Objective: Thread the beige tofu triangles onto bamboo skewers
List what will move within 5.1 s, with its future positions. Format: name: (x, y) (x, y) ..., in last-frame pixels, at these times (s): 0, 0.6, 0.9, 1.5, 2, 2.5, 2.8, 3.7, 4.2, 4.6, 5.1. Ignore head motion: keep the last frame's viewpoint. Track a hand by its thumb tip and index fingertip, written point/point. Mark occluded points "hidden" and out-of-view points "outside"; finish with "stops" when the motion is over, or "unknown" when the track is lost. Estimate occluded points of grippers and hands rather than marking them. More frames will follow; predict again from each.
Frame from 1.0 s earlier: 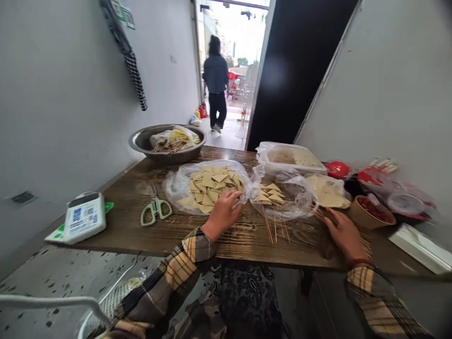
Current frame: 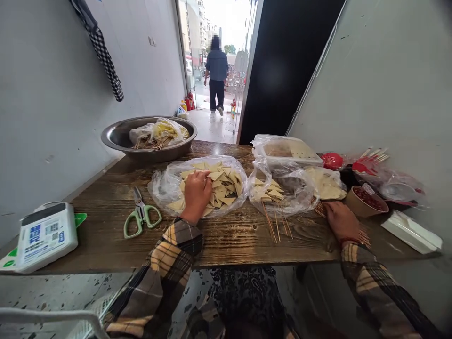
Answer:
single bamboo skewer: hidden hidden (340, 194) (239, 203) (249, 206) (249, 206) (272, 215) (265, 171) (292, 189) (326, 193) (314, 183)
beige tofu triangle: hidden hidden hidden hidden hidden (222, 198) (250, 209) (244, 182) hidden hidden hidden
left hand: (209, 178)/(211, 174) (216, 183)/(216, 174) (217, 183)/(220, 180) (195, 174)/(198, 174) (215, 182)/(214, 186) (228, 197)/(228, 200) (252, 215)/(249, 219) (212, 221)/(214, 216) (167, 216)/(156, 203) (171, 190)/(156, 180) (193, 182)/(179, 165)
right hand: (325, 207)/(322, 205) (345, 210)/(340, 208) (346, 203)/(343, 200) (240, 209)/(240, 212) (250, 213)/(251, 214) (252, 213)/(251, 211) (253, 213)/(252, 206) (252, 182)/(250, 182) (277, 209)/(271, 201) (316, 200)/(304, 197) (304, 190)/(309, 190)

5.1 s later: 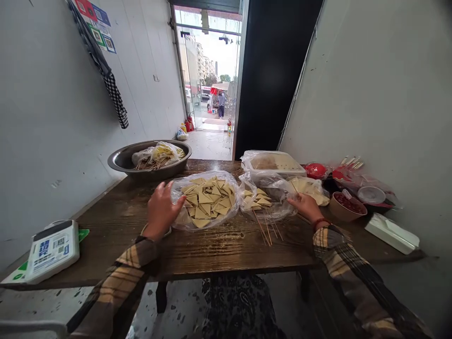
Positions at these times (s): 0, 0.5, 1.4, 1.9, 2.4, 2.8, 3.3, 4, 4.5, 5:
clear plastic bag of loose tofu triangles: (205, 200) (205, 200) (205, 200) (205, 200) (207, 201) (216, 197) (249, 198) stops
clear plastic bag of tofu skewers: (266, 197) (269, 196) (172, 190) (135, 214) (130, 213) (130, 213) (130, 213) (129, 214) (174, 197) (184, 191)
single bamboo skewer: (297, 192) (308, 181) (213, 155) hidden hidden hidden hidden (178, 197) (220, 183) (228, 178)
left hand: (188, 195)/(176, 181) (246, 191)/(247, 191) (118, 186)/(118, 186) (91, 212)/(87, 203) (192, 231)/(186, 216) (199, 218)/(189, 205) (228, 221)/(224, 207) (115, 223)/(85, 218) (169, 208)/(164, 203) (194, 204)/(200, 194)
right hand: (288, 199)/(294, 199) (296, 187)/(296, 190) (196, 152)/(198, 154) (211, 185)/(212, 187) (235, 190)/(237, 188) (247, 192)/(248, 193) (282, 194)/(283, 196) (163, 205)/(172, 203) (211, 187)/(216, 193) (220, 186)/(221, 192)

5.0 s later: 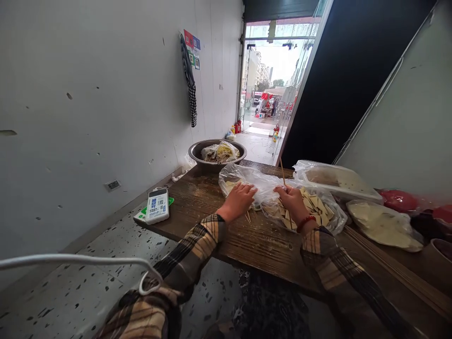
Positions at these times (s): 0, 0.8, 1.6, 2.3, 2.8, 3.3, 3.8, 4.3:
clear plastic bag of tofu skewers: (246, 184) (231, 188) stops
green-handled scissors: (215, 212) (215, 212) (255, 209) (286, 241) (321, 253) (372, 271) outside outside
single bamboo skewer: (285, 181) (273, 181) hidden hidden hidden outside hidden hidden
left hand: (250, 197)/(255, 190) (245, 190)/(246, 185) (251, 228)/(256, 217) (249, 202)/(250, 196) (271, 216)/(268, 210) (272, 219)/(268, 214) (267, 218)/(265, 215) (221, 188)/(223, 182)
right hand: (276, 187)/(275, 193) (266, 189)/(270, 198) (256, 206)/(255, 212) (293, 251)/(300, 247) (319, 266)/(327, 268) (373, 285)/(380, 290) outside (287, 213)/(275, 217)

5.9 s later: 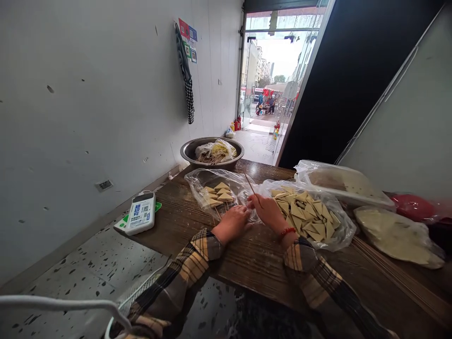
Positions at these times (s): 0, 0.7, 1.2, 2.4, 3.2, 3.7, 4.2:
clear plastic bag of tofu skewers: (219, 192) (233, 194) (232, 192) (222, 185) stops
single bamboo skewer: hidden hidden hidden (325, 234) (321, 243) stops
left hand: (251, 225)/(250, 215) (252, 231)/(250, 219) (243, 210)/(240, 208) (257, 211)/(257, 200) (264, 224)/(262, 226) (268, 231)/(267, 220) (286, 238)/(284, 228)

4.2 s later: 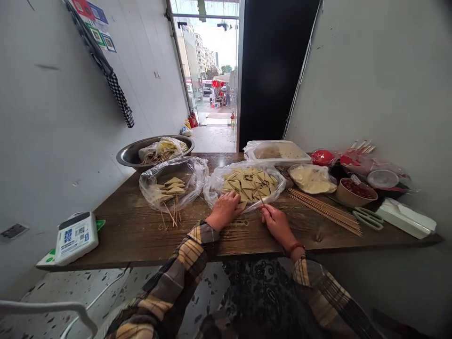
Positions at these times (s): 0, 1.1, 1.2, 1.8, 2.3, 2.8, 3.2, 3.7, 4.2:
single bamboo skewer: (263, 203) (251, 177) (254, 176) (257, 174) (247, 175) (250, 176) (252, 177) (252, 173) (238, 188)
beige tofu triangle: hidden (232, 182) (232, 180) (230, 181) (234, 181) (240, 186) (240, 183) (235, 181) (227, 177)
left hand: (241, 211)/(238, 203) (236, 183)/(234, 183) (235, 182)/(233, 183) (232, 180)/(229, 180) (233, 179)/(233, 180) (240, 184)/(241, 183) (237, 181)/(239, 187) (234, 182)/(233, 179) (223, 178)/(223, 176)
right hand: (263, 209)/(258, 209) (253, 183)/(251, 180) (254, 182)/(251, 183) (259, 180)/(256, 178) (252, 183)/(248, 184) (245, 188)/(243, 193) (247, 187)/(247, 186) (251, 184)/(247, 176) (245, 195)/(238, 190)

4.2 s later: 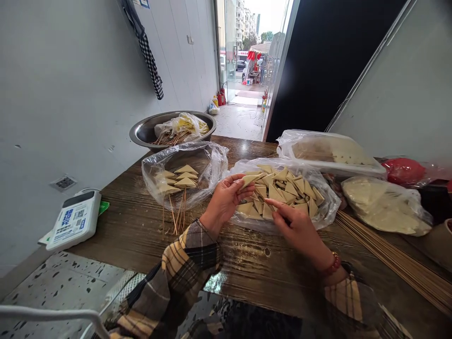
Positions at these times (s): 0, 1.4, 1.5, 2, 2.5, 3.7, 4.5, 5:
beige tofu triangle: (251, 180) (251, 181) (251, 180) (251, 180) (251, 181) (256, 183) (255, 186) (258, 190)
left hand: (246, 181)/(245, 177) (247, 182)/(248, 178) (247, 182)/(248, 178) (246, 182)/(248, 178) (247, 182)/(248, 179) (252, 182)/(257, 179) (254, 184)/(268, 190) (258, 189)/(272, 194)

